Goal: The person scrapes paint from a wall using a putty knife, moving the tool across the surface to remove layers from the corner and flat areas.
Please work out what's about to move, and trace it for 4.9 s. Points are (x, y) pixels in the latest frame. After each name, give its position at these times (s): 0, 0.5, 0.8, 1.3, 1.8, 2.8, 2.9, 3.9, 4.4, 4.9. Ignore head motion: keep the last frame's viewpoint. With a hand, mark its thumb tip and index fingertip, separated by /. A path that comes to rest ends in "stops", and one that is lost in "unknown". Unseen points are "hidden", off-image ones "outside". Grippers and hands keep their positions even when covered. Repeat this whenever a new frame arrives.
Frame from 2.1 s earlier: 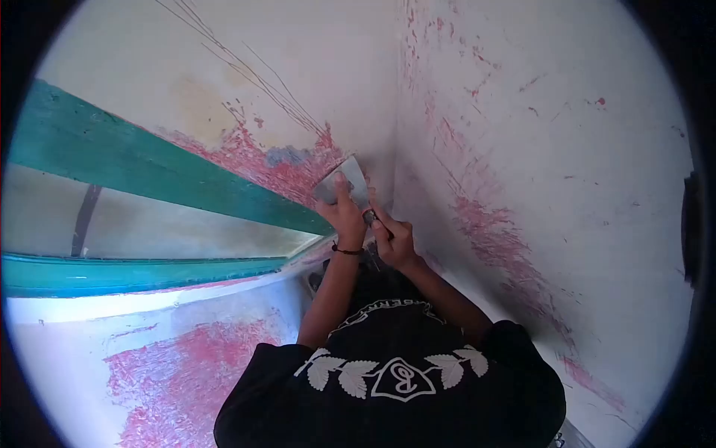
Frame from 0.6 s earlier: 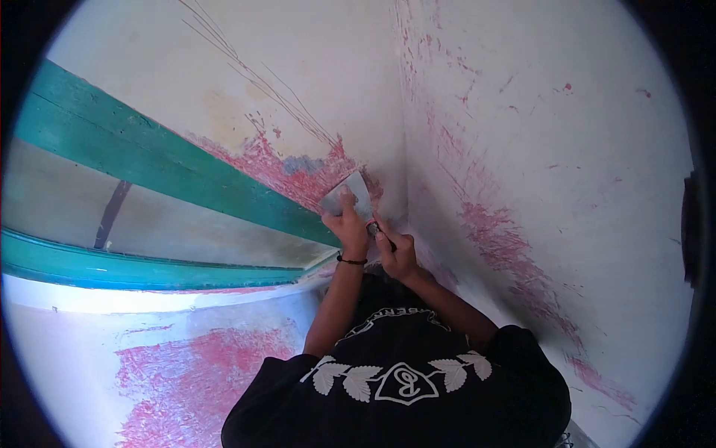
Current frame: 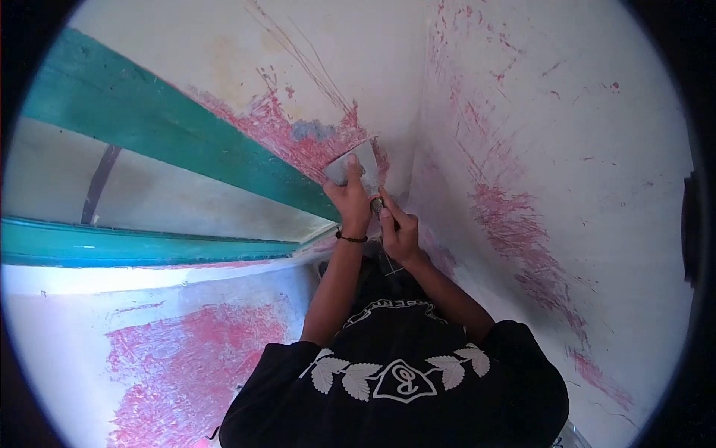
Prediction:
metal putty knife with black and orange handle: (360, 174) (372, 150) (371, 168) (382, 184) (381, 169) (380, 181) (378, 173) (382, 181) (378, 158) (378, 170)
left hand: (351, 158)/(357, 163) (360, 131)/(374, 139) (362, 157)/(374, 160) (374, 172)/(383, 170) (379, 155)/(385, 154) (374, 170)/(379, 166) (378, 170)/(379, 169) (379, 175)/(380, 174) (375, 155)/(381, 158) (373, 163)/(380, 168)
right hand: (386, 210)/(384, 187) (392, 190)/(397, 161) (390, 210)/(395, 184) (396, 209)/(400, 189) (394, 200)/(399, 178) (393, 208)/(398, 187) (390, 207)/(395, 185) (395, 210)/(400, 189) (389, 187)/(397, 164) (388, 199)/(394, 177)

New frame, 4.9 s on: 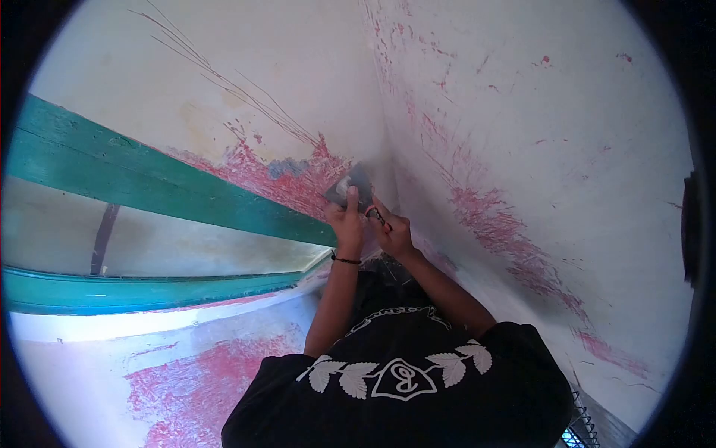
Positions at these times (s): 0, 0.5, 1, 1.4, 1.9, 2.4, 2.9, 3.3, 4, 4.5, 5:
right hand: (373, 218)/(375, 196) (381, 224)/(381, 204) (380, 231)/(382, 209) (381, 226)/(383, 204) (382, 216)/(382, 194) (380, 219)/(380, 197) (383, 220)/(383, 199) (385, 225)/(385, 205) (379, 216)/(378, 195) stops

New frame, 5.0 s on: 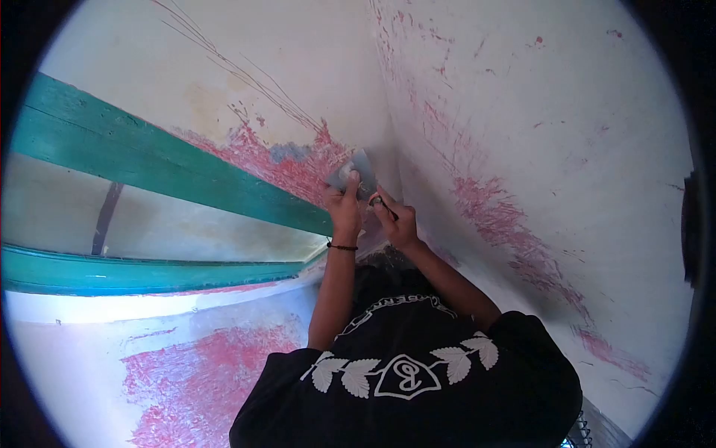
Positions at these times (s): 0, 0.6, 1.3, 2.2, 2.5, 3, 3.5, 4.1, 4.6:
metal putty knife with black and orange handle: (359, 180) (363, 188) (360, 188) (362, 191) stops

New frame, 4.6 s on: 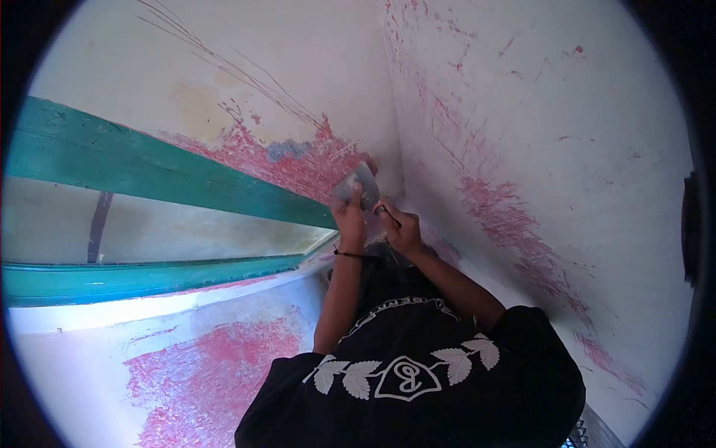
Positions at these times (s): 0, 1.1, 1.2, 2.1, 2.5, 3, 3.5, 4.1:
metal putty knife with black and orange handle: (362, 189) (361, 175) (363, 179) (364, 178) (364, 179) (367, 184) (357, 168) (364, 181)
left hand: (356, 182)/(356, 179) (356, 172)/(362, 178) (356, 175)/(362, 178) (357, 172)/(361, 171) (359, 176)/(361, 174) (359, 175)/(362, 176) (349, 162)/(355, 163) (357, 174)/(363, 176)
right hand: (385, 214)/(384, 197) (384, 202)/(383, 184) (386, 203)/(384, 184) (387, 205)/(386, 186) (388, 206)/(387, 185) (390, 205)/(388, 187) (384, 196)/(382, 176) (390, 204)/(387, 186)

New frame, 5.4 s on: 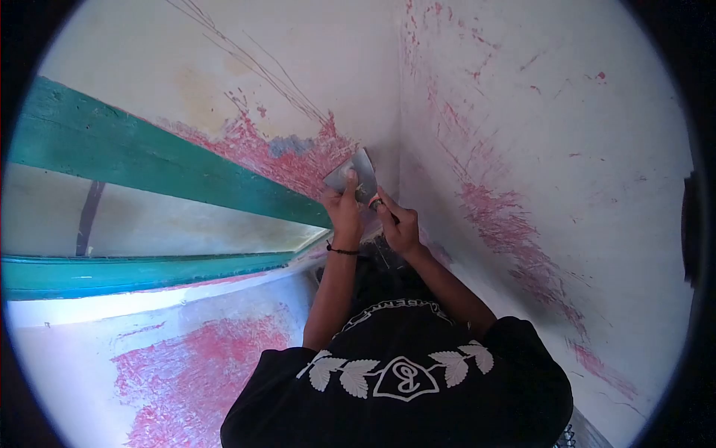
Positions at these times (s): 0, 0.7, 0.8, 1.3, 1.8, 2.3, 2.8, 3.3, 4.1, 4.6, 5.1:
metal putty knife with black and orange handle: (358, 180) (359, 178) (359, 181) (359, 179) (356, 170) (361, 177) (360, 179) (358, 177) (357, 182) (356, 170) (356, 163)
left hand: (351, 172)/(354, 169) (352, 175)/(353, 170) (352, 175)/(355, 171) (348, 169)/(354, 169) (348, 163)/(356, 163) (351, 170)/(360, 174) (352, 167)/(359, 167) (349, 166)/(358, 170) (347, 172)/(354, 172) (345, 161)/(354, 162) (344, 157)/(354, 156)

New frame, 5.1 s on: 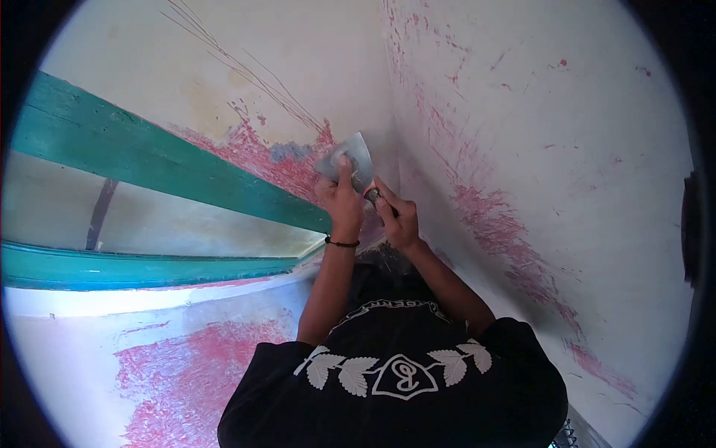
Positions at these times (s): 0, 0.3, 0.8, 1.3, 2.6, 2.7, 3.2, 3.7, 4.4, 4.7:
metal putty knife with black and orange handle: (354, 168) (353, 181) (350, 155) (356, 185) (354, 177) (354, 179) (357, 170) (356, 160) (352, 180) (348, 163)
left hand: (342, 163)/(352, 161) (343, 174)/(354, 172) (340, 149)/(346, 147) (347, 178)/(356, 177) (343, 171)/(352, 170) (344, 168)/(352, 166) (345, 162)/(356, 166) (347, 159)/(354, 163) (346, 174)/(350, 174) (342, 157)/(348, 161)
right hand: (381, 200)/(378, 178) (379, 215)/(377, 194) (381, 187)/(375, 166) (382, 215)/(380, 193) (379, 207)/(375, 186) (382, 208)/(379, 187) (384, 200)/(380, 180) (386, 193)/(381, 171) (380, 209)/(375, 189) (380, 189)/(376, 169)

